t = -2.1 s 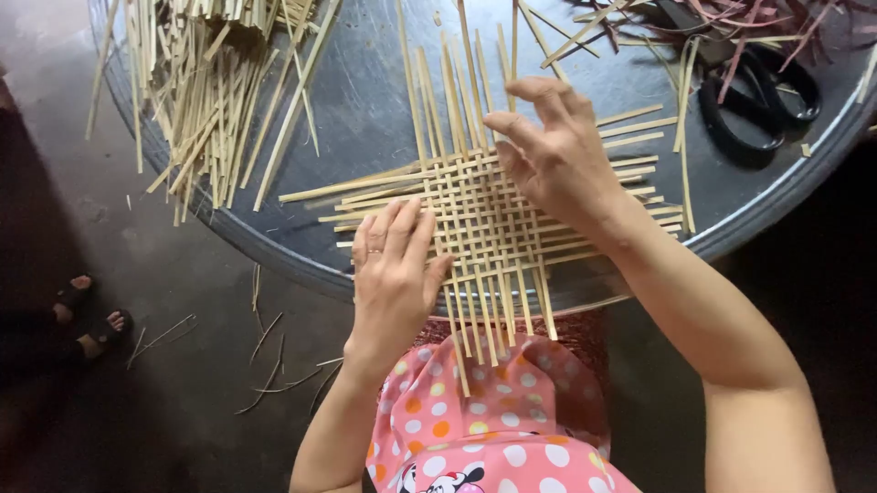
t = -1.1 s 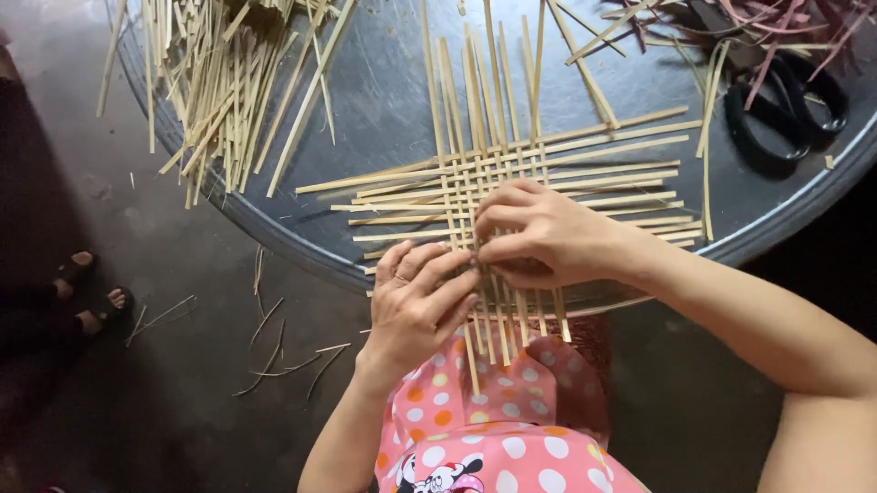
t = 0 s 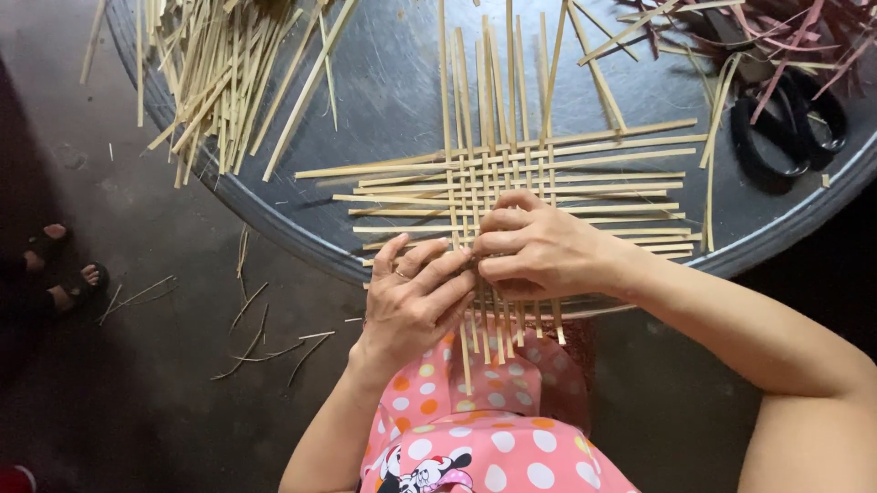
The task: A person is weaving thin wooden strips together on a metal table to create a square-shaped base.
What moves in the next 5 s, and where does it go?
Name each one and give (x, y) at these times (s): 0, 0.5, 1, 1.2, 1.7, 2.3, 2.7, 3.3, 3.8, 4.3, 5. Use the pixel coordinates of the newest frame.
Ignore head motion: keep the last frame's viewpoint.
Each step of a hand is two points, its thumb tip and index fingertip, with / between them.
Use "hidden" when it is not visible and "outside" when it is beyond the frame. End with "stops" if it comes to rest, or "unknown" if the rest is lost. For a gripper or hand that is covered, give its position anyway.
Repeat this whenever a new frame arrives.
thin wooden strip: (285, 75) (285, 75) (285, 75) (285, 75) (285, 75) (285, 75) (285, 75) (303, 43) (352, 19) outside (430, 10)
left hand: (475, 293)/(475, 281) (475, 292)/(471, 276) (474, 293)/(458, 281) (473, 293)/(458, 281) (473, 291)/(459, 282) (470, 292)/(458, 281) (470, 295)/(460, 282) (309, 55)/(289, 62) (215, 93)/(234, 97) (452, 17)/(440, 31) (449, 42)/(443, 44)
right hand: (486, 277)/(492, 275) (501, 247)/(497, 246) (484, 277)/(476, 272) (480, 281)/(483, 274) (481, 283)/(487, 273) (483, 287)/(464, 272) (489, 270)/(462, 256) (508, 209)/(497, 156) (559, 144)/(563, 122) (479, 87)/(478, 79) (483, 119)/(464, 86)

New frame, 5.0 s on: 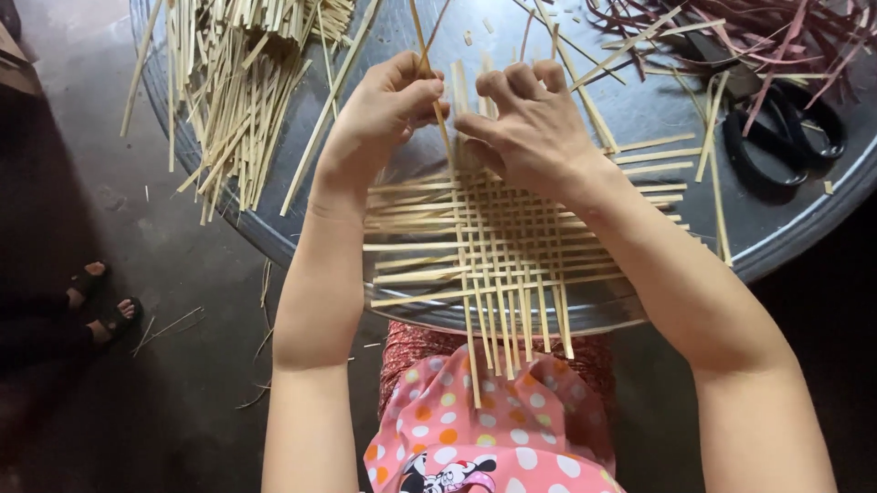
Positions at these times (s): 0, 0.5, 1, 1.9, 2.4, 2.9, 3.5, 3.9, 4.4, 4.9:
thin wooden strip: (423, 58) (413, 55) (414, 50) (476, 94) (470, 98) (473, 97) (473, 96) (466, 95) (469, 98) (474, 100)
left hand: (442, 83)/(437, 86) (445, 72)/(435, 80) (453, 87)/(439, 86) (449, 110)/(453, 123) (465, 96)/(458, 121) (467, 96)/(460, 121) (469, 93)/(464, 118) (469, 92)/(461, 117) (467, 94)/(456, 120) (467, 96)/(453, 125)
right hand: (480, 148)/(461, 120) (466, 116)/(477, 117) (463, 126)/(469, 122) (463, 129)/(467, 128) (507, 111)/(477, 103) (499, 119)/(504, 111) (491, 109)/(504, 115) (496, 113)/(507, 110) (496, 116)/(495, 112) (502, 119)/(527, 102)

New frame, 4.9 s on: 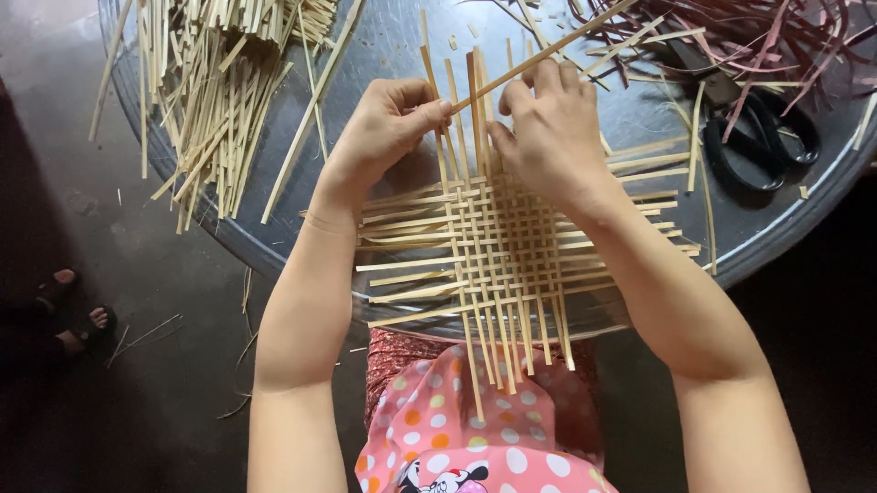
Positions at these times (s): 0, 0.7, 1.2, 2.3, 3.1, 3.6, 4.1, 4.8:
thin wooden strip: (460, 105) (449, 97) (452, 98) (452, 93) (450, 92) (453, 92) (456, 99) (477, 125)
left hand: (453, 102)/(440, 131) (447, 92)/(439, 118) (448, 96)/(440, 122) (448, 93)/(438, 118) (445, 89)/(437, 116) (449, 92)/(444, 116) (450, 97)/(442, 123) (453, 125)/(447, 143)
right hand: (488, 123)/(512, 107) (502, 119)/(520, 113) (516, 107)/(512, 92) (536, 81)/(537, 59) (555, 55)/(544, 78) (529, 80)/(544, 86) (525, 84)/(543, 92) (532, 94)/(544, 105)

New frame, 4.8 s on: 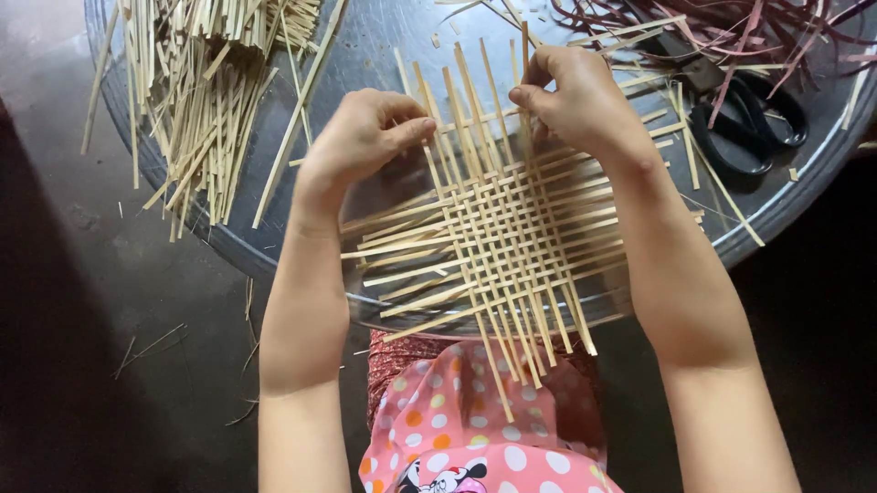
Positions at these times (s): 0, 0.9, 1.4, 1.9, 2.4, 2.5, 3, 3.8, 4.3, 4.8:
woven wooden strip base: (507, 236) (498, 229) (496, 227) (497, 231) (495, 221) stops
thin wooden strip: (459, 125) (477, 114) (471, 124) (477, 140) (479, 135) (479, 134) (482, 144) stops
left hand: (435, 126)/(430, 144) (519, 282)/(494, 234) (516, 283)/(492, 236) (521, 251)/(473, 179) (508, 225)/(466, 137) (508, 225)/(466, 135) (506, 227)/(470, 134) (506, 227)/(470, 136) (507, 229)/(472, 143) (505, 228)/(471, 145)
right hand: (513, 91)/(525, 102) (442, 138)/(443, 111) (451, 144)/(449, 130) (477, 164)/(473, 130) (498, 163)/(483, 125) (499, 164)/(484, 126) (499, 162)/(488, 143) (497, 164)/(500, 155) stops

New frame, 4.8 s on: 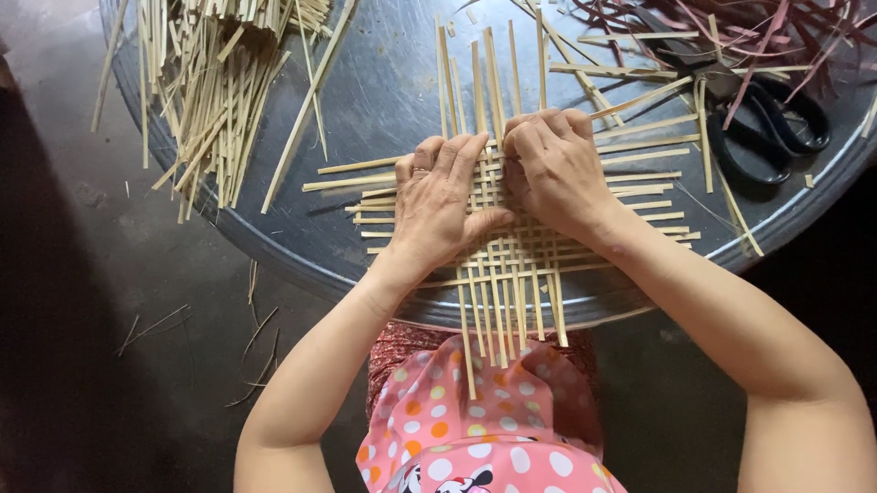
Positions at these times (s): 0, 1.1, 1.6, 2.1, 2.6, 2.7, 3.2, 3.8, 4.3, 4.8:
long thin wooden strip: (306, 104) (292, 93) (330, 76) (415, 59) (412, 66) (415, 62) (404, 43) (439, 71) (440, 76) (435, 70)
left hand: (514, 223)/(484, 138) (283, 115)/(283, 121) (339, 86)/(350, 74) (438, 83)/(433, 71) (439, 91)/(436, 92) (438, 79)/(436, 99) (406, 46)/(422, 65) (437, 75)/(414, 110) (436, 80)/(410, 111) (439, 72)/(419, 106)
right hand: (510, 156)/(514, 152) (482, 185)/(474, 151) (489, 152)/(482, 130) (471, 114)/(450, 108) (440, 116)/(449, 100) (446, 117)/(452, 111) (442, 122)/(445, 102) (475, 113)/(461, 92) (495, 112)/(462, 89) (465, 95)/(478, 57)

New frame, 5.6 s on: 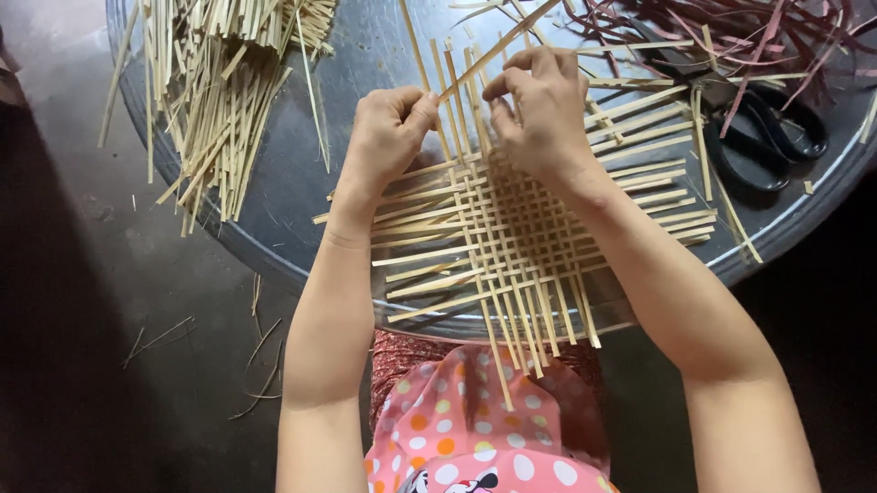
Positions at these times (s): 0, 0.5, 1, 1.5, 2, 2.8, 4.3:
left hand: (437, 94)/(429, 136) (437, 94)/(414, 135) (437, 95)/(418, 133) (435, 95)/(420, 124) (435, 98)/(407, 127) (442, 97)/(411, 126) (440, 93)/(428, 122)
right hand: (493, 99)/(489, 99) (467, 119)/(494, 115) (493, 105)/(508, 110) (500, 114)/(488, 111) (494, 105)/(513, 107) (500, 124)/(515, 129) (534, 111)/(534, 103)

